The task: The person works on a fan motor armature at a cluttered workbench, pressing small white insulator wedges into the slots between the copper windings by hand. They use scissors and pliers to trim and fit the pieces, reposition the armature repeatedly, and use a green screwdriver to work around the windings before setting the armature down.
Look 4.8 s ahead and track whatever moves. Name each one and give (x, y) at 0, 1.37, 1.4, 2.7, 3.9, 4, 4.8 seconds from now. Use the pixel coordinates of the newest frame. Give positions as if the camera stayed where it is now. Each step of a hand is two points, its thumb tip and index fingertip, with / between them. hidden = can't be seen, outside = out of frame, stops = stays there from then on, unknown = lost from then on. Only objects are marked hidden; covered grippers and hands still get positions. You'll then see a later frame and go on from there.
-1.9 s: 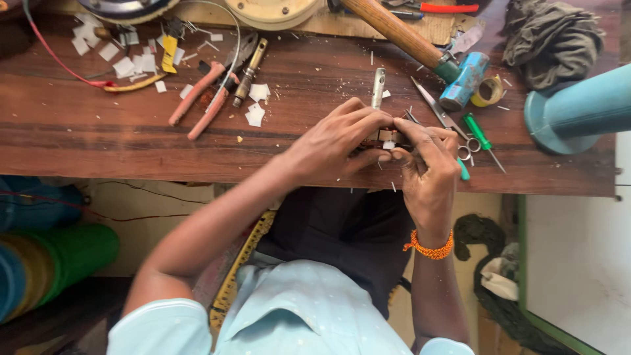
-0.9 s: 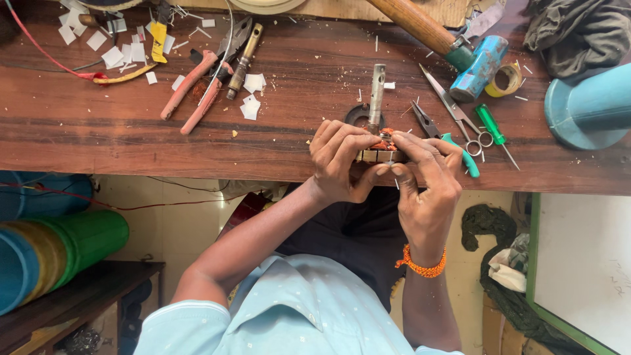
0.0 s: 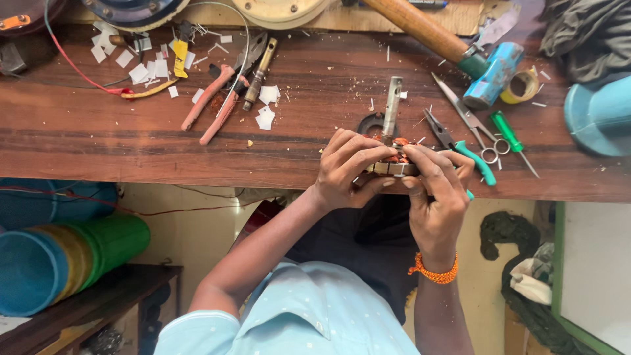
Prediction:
fan motor armature with copper windings: (390, 162) (391, 165) (390, 166) (393, 130) (381, 147) (379, 150) (370, 140)
left hand: (393, 179)/(390, 149) (397, 193)/(383, 168) (397, 193)/(383, 168) (383, 150)/(399, 87) (367, 177)/(369, 143) (368, 179)/(377, 149) (349, 155)/(356, 119)
right hand: (397, 174)/(408, 149) (398, 183)/(401, 162) (397, 183)/(401, 163) (394, 157)/(412, 129) (388, 201)/(450, 149) (396, 200)/(444, 157) (394, 122)/(386, 119)

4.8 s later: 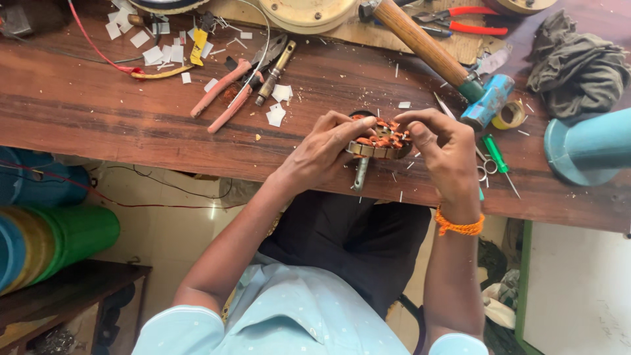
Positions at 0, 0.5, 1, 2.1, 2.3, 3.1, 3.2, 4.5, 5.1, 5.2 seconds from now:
fan motor armature with copper windings: (381, 140) (371, 133) (366, 128) (393, 125) (384, 136) (372, 143) (373, 142) (363, 145) stops
steel scissors: (475, 148) (475, 148) (475, 148) (475, 148) (475, 148) (475, 148) (475, 148) (475, 148) (475, 148) (462, 131)
small white insulator piece: (276, 114) (276, 114) (276, 114) (276, 114) (276, 114) (276, 114) (276, 114) (276, 114) (268, 180) (263, 174)
left hand: (356, 153)/(372, 116) (354, 172)/(374, 132) (355, 178)/(386, 154) (377, 134)/(401, 108) (373, 146)/(396, 117) (362, 167)/(388, 148) (364, 171)/(386, 146) (278, 134)/(267, 106) (262, 177)/(262, 175) (260, 174)/(256, 165)
right hand: (408, 124)/(399, 121) (395, 142)/(399, 139) (386, 129)/(389, 129) (398, 151)/(402, 129) (401, 163)/(396, 144) (376, 155)/(382, 174) (381, 162)/(383, 169) (401, 167)/(410, 155) (508, 176)/(515, 170) (482, 170)/(502, 152)

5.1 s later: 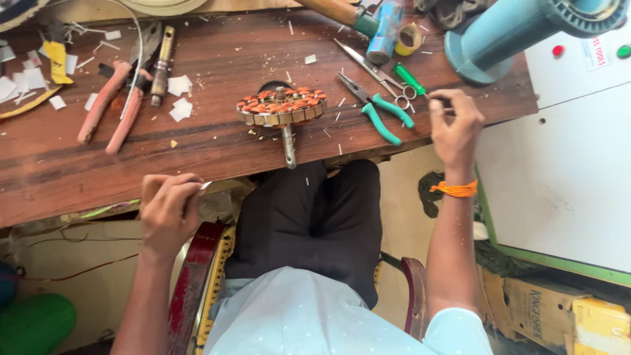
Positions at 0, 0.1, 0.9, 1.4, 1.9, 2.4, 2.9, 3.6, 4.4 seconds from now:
steel scissors: (378, 75) (377, 74) (379, 202) (324, 225) (333, 222) (330, 209) (320, 221) (367, 177) (371, 75)
small white insulator piece: (205, 185) (195, 179) (310, 191) (310, 197) (309, 191) (296, 180) (304, 191) (295, 175) (289, 185)
left hand: (199, 186)/(197, 182) (193, 182)/(184, 173) (309, 187)/(310, 183) (307, 193)/(308, 192) (306, 186)/(310, 184) (294, 186)/(292, 165) (304, 186)/(306, 184) (291, 177)/(291, 177) (287, 183)/(286, 182)
right hand: (431, 99)/(434, 90) (408, 103)/(417, 79) (363, 240)/(360, 218) (329, 275)/(316, 248) (334, 265)/(331, 258) (327, 264)/(317, 236) (324, 276)/(313, 250) (364, 221)/(356, 204) (332, 167)/(326, 145)

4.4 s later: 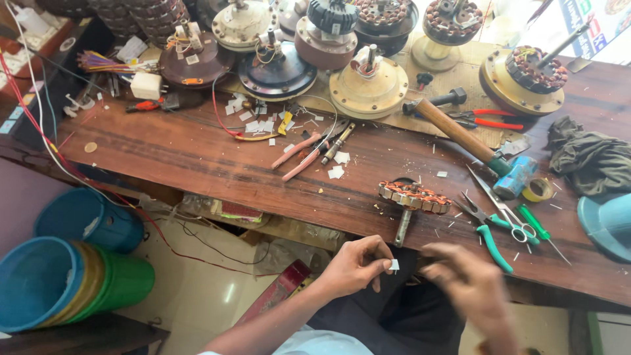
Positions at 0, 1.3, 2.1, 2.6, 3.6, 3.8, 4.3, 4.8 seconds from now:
fan motor armature with copper windings: (414, 197) (414, 197) (414, 197) (414, 197) (414, 197) (414, 197) (414, 197) (431, 203)
small white insulator piece: (394, 264) (396, 255) (405, 252) (399, 259) (404, 262) (387, 271) (386, 297) (449, 276)
left hand: (390, 263)/(389, 263) (391, 254)/(390, 254) (399, 251)/(403, 244) (396, 257)/(396, 255) (397, 261)/(397, 258) (383, 268)/(384, 260) (386, 297)/(379, 286) (406, 231)/(431, 203)
right hand: (433, 271)/(435, 250) (401, 256)/(400, 248) (409, 251)/(412, 245) (397, 263)/(407, 260) (402, 258)/(409, 257) (385, 270)/(394, 264) (392, 296)/(387, 296) (453, 285)/(452, 277)

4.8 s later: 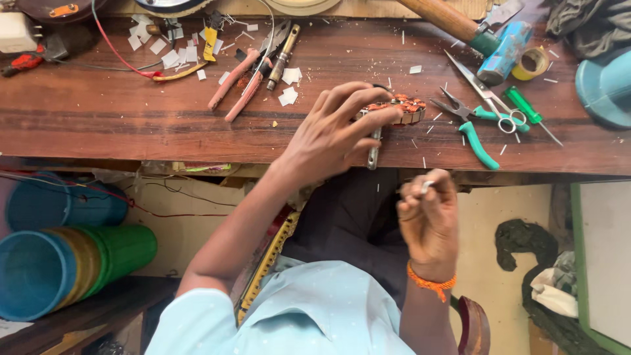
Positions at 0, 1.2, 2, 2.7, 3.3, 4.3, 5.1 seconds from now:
fan motor armature with copper windings: (394, 110) (401, 97) (403, 104) (415, 111) (418, 107) (415, 127) (400, 128)
small white insulator piece: (427, 185) (419, 103) (414, 100) (425, 118) (422, 109) (413, 136) (411, 142)
left hand: (374, 148)/(395, 110) (407, 112)/(418, 70) (410, 110)/(423, 77) (416, 124)/(419, 104) (417, 121)/(414, 102) (409, 147)/(419, 114) (412, 141)/(391, 118)
right hand: (431, 194)/(430, 186) (428, 102)/(432, 98) (424, 101)/(425, 97) (435, 120)/(439, 111) (432, 116)/(432, 107) (407, 135)/(427, 105) (409, 137)/(416, 114)

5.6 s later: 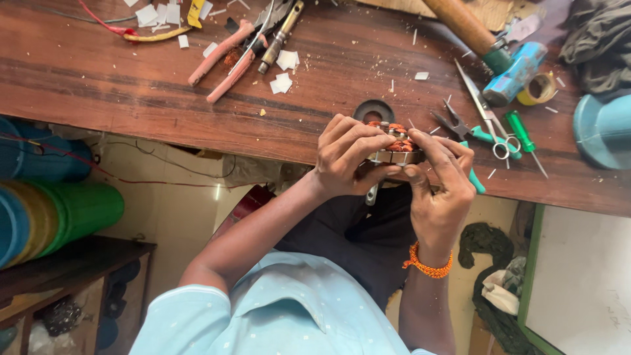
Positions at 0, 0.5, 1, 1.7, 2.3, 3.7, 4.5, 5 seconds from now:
fan motor armature with copper windings: (392, 148) (390, 147) (390, 144) (397, 109) (396, 128) (391, 124) (396, 112) (398, 112)
green screwdriver: (524, 138) (524, 138) (524, 138) (524, 138) (524, 138) (485, 128) (473, 134) (477, 132)
left hand: (400, 169)/(388, 138) (399, 177)/(387, 148) (399, 165)/(387, 134) (383, 120)/(394, 84) (379, 138)/(397, 105) (400, 138)/(406, 103) (403, 127)/(411, 92) (405, 124)/(412, 88)
right hand: (398, 162)/(417, 132) (396, 167)/(412, 144) (402, 153)/(414, 131) (495, 94)/(486, 86) (522, 149)/(533, 119) (453, 107)/(487, 115) (430, 120)/(440, 117) (434, 119)/(446, 110)

